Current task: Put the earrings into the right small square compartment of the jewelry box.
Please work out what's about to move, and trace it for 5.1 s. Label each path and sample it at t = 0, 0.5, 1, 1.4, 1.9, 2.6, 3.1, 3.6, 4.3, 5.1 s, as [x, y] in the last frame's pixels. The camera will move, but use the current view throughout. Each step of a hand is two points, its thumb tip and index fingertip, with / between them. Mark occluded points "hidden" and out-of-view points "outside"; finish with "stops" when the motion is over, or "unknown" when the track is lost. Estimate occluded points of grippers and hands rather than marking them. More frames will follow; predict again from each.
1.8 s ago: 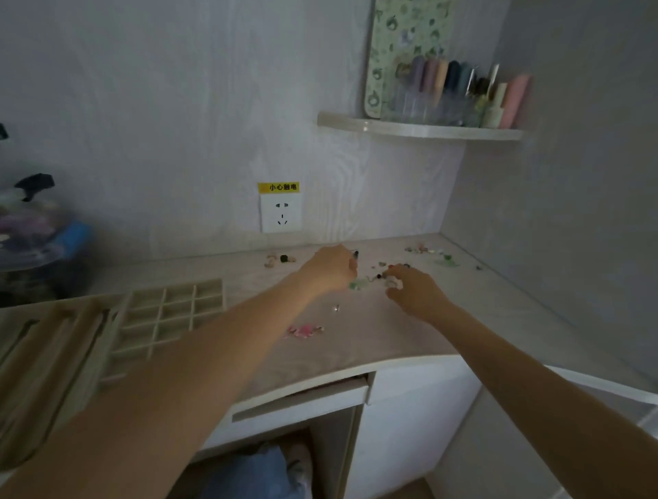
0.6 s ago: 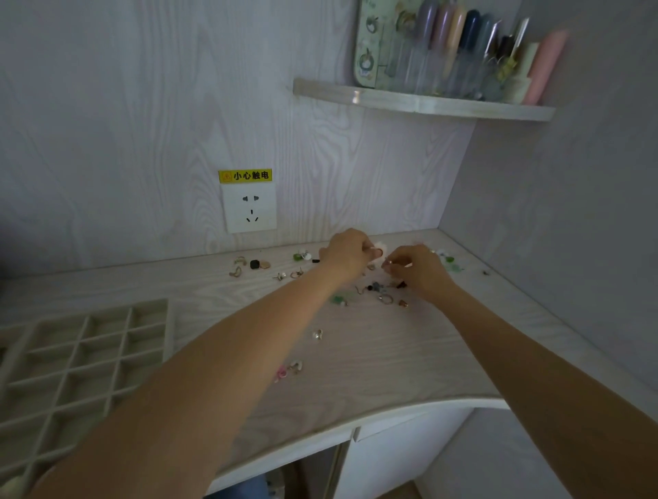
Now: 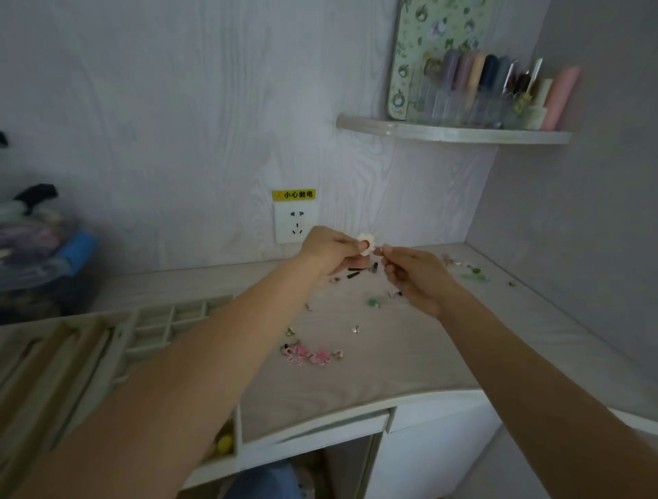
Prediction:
white flower earring with red center: [366, 244] [209, 326] [157, 423] [189, 425] [194, 422] [196, 420] [196, 425] [193, 429] stops
left hand: [366, 247]/[362, 252] [219, 312]/[223, 296] [165, 413]/[186, 378] [201, 407]/[212, 387] [198, 407]/[209, 385] [205, 404]/[202, 385] [188, 388]/[213, 385] [157, 405]/[208, 399] stops
right hand: [383, 249]/[375, 253] [248, 311]/[247, 308] [206, 393]/[206, 380] [211, 404]/[211, 396] [214, 404]/[217, 398] [218, 406]/[224, 392] [216, 409]/[220, 393] [225, 399]/[222, 381] [222, 406]/[228, 382] [225, 404]/[210, 404]

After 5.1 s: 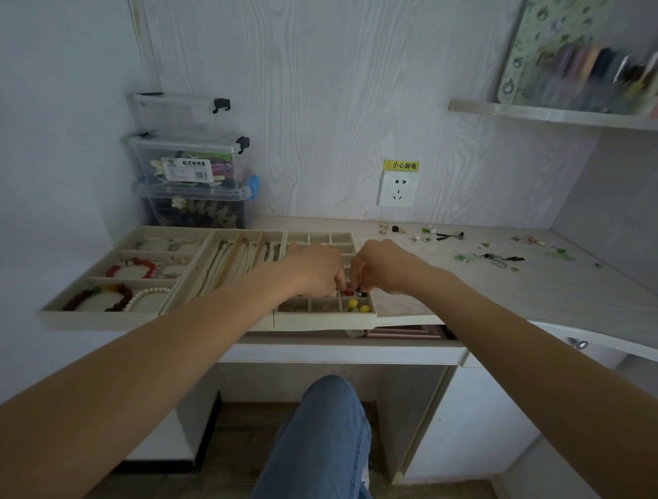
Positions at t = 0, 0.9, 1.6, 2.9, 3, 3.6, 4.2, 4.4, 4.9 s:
left hand: [327, 278]/[350, 285] [328, 277]/[350, 285] [327, 278]/[350, 283] [328, 279]/[349, 284] [329, 280]/[349, 284] [327, 280]/[350, 283] [327, 280]/[350, 283] [335, 268]/[357, 271] [399, 213]/[406, 209]
right hand: [364, 287]/[353, 286] [359, 286]/[352, 284] [366, 278]/[361, 269] [360, 282]/[354, 284] [361, 285]/[355, 288] [360, 290]/[360, 284] [365, 281]/[361, 285] [376, 263]/[375, 270] [436, 229]/[437, 215]

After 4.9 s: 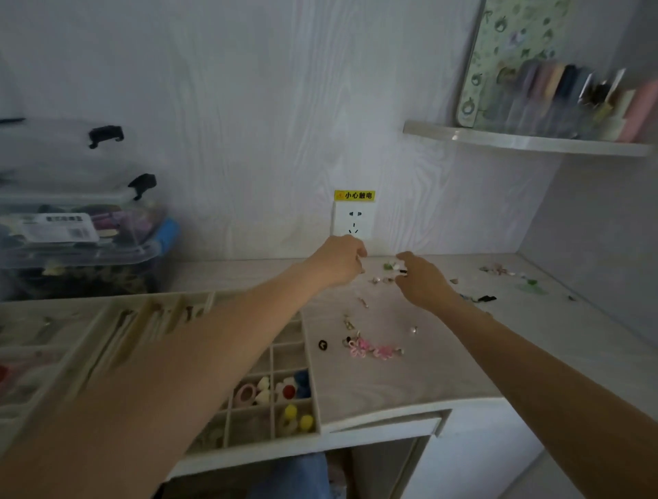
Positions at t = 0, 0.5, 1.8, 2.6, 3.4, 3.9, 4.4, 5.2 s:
green and white earring: [392, 266] hidden [252, 298] [272, 328] [293, 352] [298, 356] [302, 358] hidden
left hand: [354, 260]/[363, 253] [382, 270]/[378, 272] [251, 297]/[254, 279] [269, 334]/[270, 321] [274, 347]/[293, 353] [259, 351]/[292, 351] [255, 353]/[292, 351] [260, 345]/[302, 341]
right hand: [398, 275]/[398, 255] [389, 261]/[390, 265] [255, 291]/[250, 290] [280, 332]/[279, 327] [301, 347]/[303, 342] [298, 352]/[300, 339] [303, 338]/[294, 347] [319, 323]/[307, 327]

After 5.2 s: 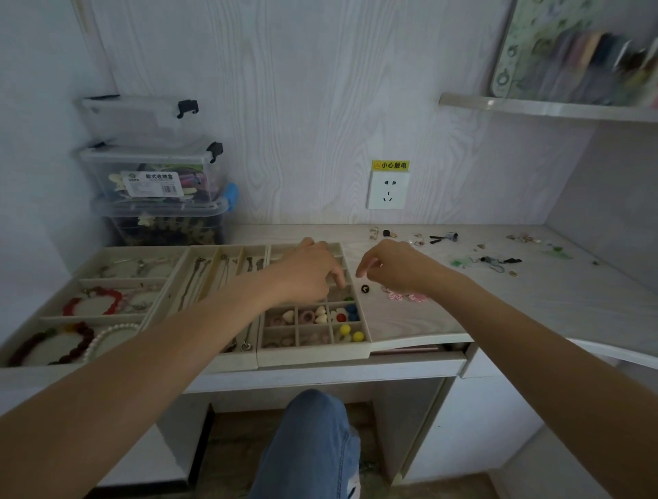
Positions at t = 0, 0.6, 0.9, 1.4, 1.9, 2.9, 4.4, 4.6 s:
black ribbon earring with silver charm: [500, 261] [500, 261] [500, 261] [512, 263] [499, 259] [489, 224] [340, 243] [343, 254]
left hand: [318, 281]/[350, 281] [448, 253]/[454, 241] [491, 256]/[492, 244] [500, 264]/[501, 263] [491, 245]/[496, 247] [476, 217]/[480, 222] [331, 224]/[336, 232] [327, 242]/[328, 255]
right hand: [366, 265]/[354, 271] [500, 265]/[496, 245] [518, 266]/[515, 249] [521, 268]/[519, 267] [518, 267]/[509, 263] [496, 210]/[489, 212] [339, 247]/[334, 235] [343, 263]/[339, 254]

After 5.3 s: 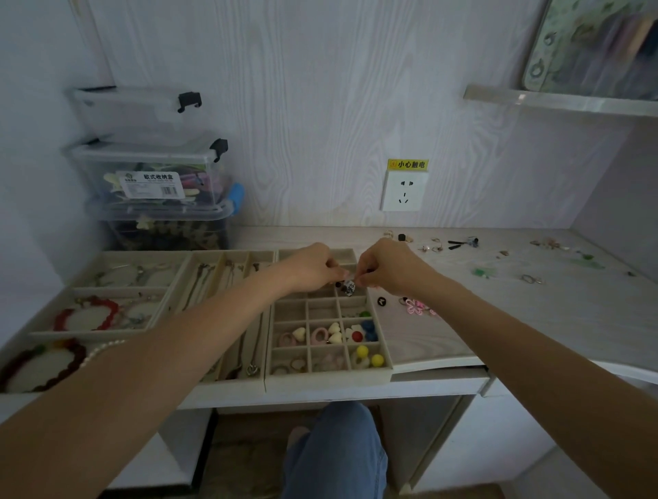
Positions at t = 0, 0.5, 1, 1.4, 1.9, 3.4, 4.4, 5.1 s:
left hand: [351, 271]/[331, 281] [356, 271]/[339, 285] [356, 268]/[349, 274] [353, 258]/[347, 266] [350, 254]/[347, 270] [336, 269]/[325, 272] [335, 260]/[327, 266] [332, 282]/[315, 287]
right hand: [354, 278]/[354, 279] [357, 278]/[352, 276] [360, 279]/[359, 276] [360, 276]/[358, 275] [351, 280]/[343, 275] [354, 279]/[336, 278] [349, 282]/[333, 280] [345, 286]/[334, 267]

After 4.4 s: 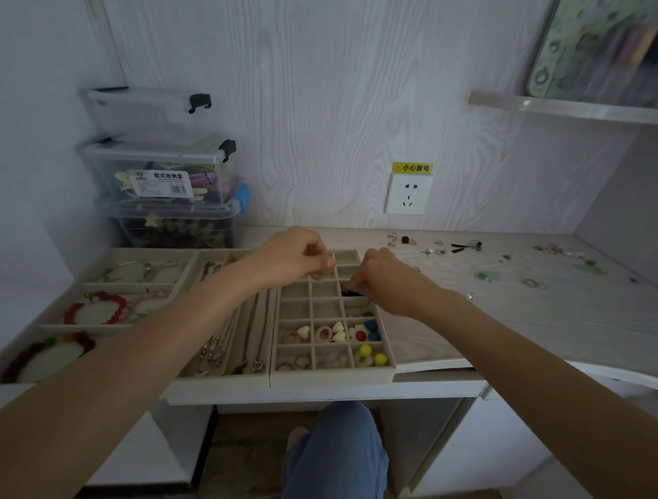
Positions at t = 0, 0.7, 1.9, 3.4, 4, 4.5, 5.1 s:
left hand: [340, 261]/[332, 266] [336, 282]/[319, 286] [338, 286]/[341, 281] [338, 286]/[338, 281] [399, 259]/[407, 255] [472, 265]/[485, 257] [487, 280]/[485, 273]
right hand: [353, 282]/[336, 281] [348, 287]/[338, 268] [352, 274]/[350, 282] [354, 277]/[350, 280] [423, 253]/[413, 252] [544, 277]/[532, 264] [532, 277]/[527, 275]

